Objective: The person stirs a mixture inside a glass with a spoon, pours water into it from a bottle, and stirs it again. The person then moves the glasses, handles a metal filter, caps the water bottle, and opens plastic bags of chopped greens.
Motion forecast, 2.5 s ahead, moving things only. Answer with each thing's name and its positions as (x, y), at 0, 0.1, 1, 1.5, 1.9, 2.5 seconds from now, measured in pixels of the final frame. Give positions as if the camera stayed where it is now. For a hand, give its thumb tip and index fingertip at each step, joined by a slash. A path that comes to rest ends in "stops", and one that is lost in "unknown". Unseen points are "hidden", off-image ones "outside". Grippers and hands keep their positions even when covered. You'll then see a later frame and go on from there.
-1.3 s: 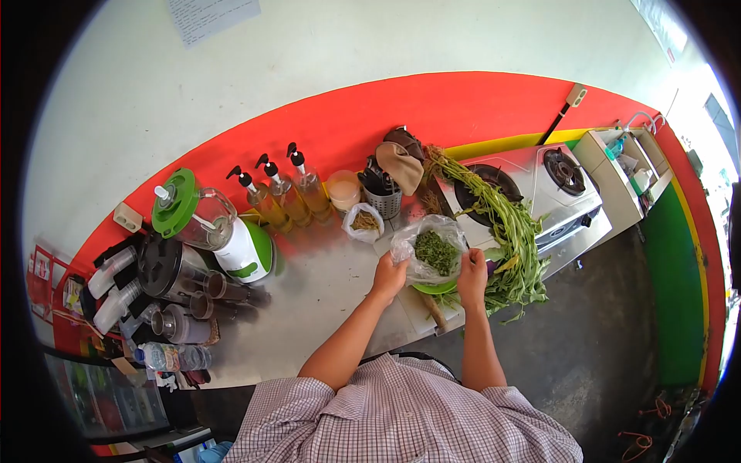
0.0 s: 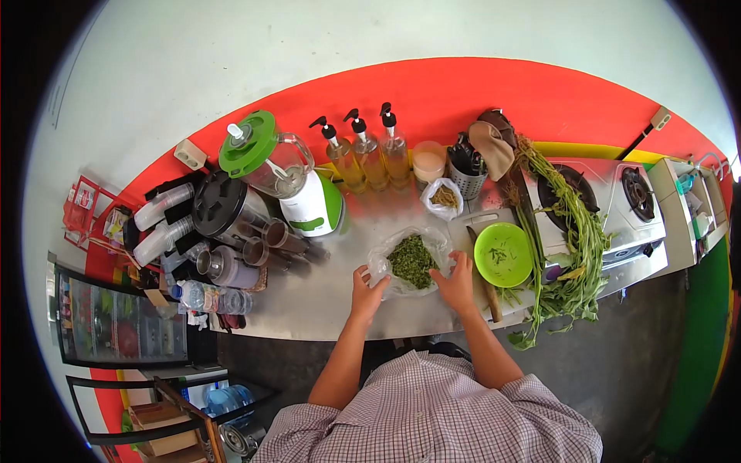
lime green plastic bowl: (504, 255) (504, 255) (509, 258) (490, 250) (382, 238) (341, 211)
left hand: (387, 277)/(370, 268) (391, 277)/(373, 268) (448, 281)/(449, 260) (412, 282)/(409, 264) (376, 277)/(359, 253) (369, 282)/(355, 264)
right hand: (437, 268)/(448, 259) (439, 269)/(451, 258) (509, 283)/(503, 290) (506, 273)/(498, 277) (428, 255)/(421, 258) (382, 231)/(380, 235)

